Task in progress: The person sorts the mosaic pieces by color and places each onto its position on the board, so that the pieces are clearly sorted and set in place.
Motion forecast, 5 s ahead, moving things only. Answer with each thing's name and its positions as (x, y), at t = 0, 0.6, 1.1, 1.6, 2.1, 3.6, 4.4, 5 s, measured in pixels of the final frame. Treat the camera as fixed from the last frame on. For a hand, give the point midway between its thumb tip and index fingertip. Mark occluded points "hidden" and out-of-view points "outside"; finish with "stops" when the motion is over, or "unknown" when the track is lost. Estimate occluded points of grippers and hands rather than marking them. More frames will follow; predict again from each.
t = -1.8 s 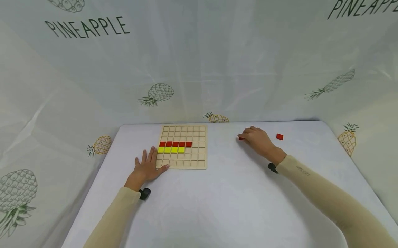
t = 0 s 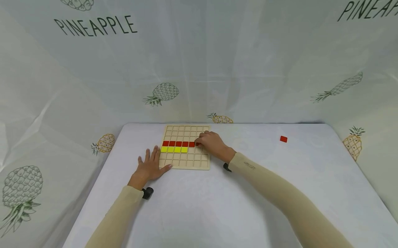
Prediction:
red square mosaic tile: (284, 139) (284, 139) (284, 139) (284, 139) (284, 139) (283, 141) (259, 141) (236, 144)
right hand: (197, 146) (197, 147) (205, 147) (233, 144) (260, 144) (285, 143) (262, 142) (238, 145)

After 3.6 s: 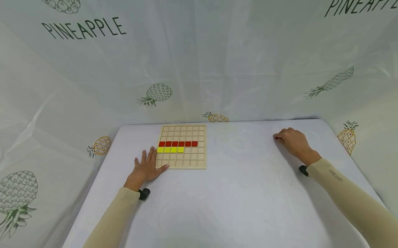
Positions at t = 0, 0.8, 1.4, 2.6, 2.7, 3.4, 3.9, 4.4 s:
red square mosaic tile: (277, 138) (253, 139) (231, 142) (210, 146) (209, 146) (203, 143) (199, 144) (200, 144)
right hand: (280, 140) (257, 140) (233, 144) (212, 147) (211, 147) (204, 144) (199, 146) (201, 147)

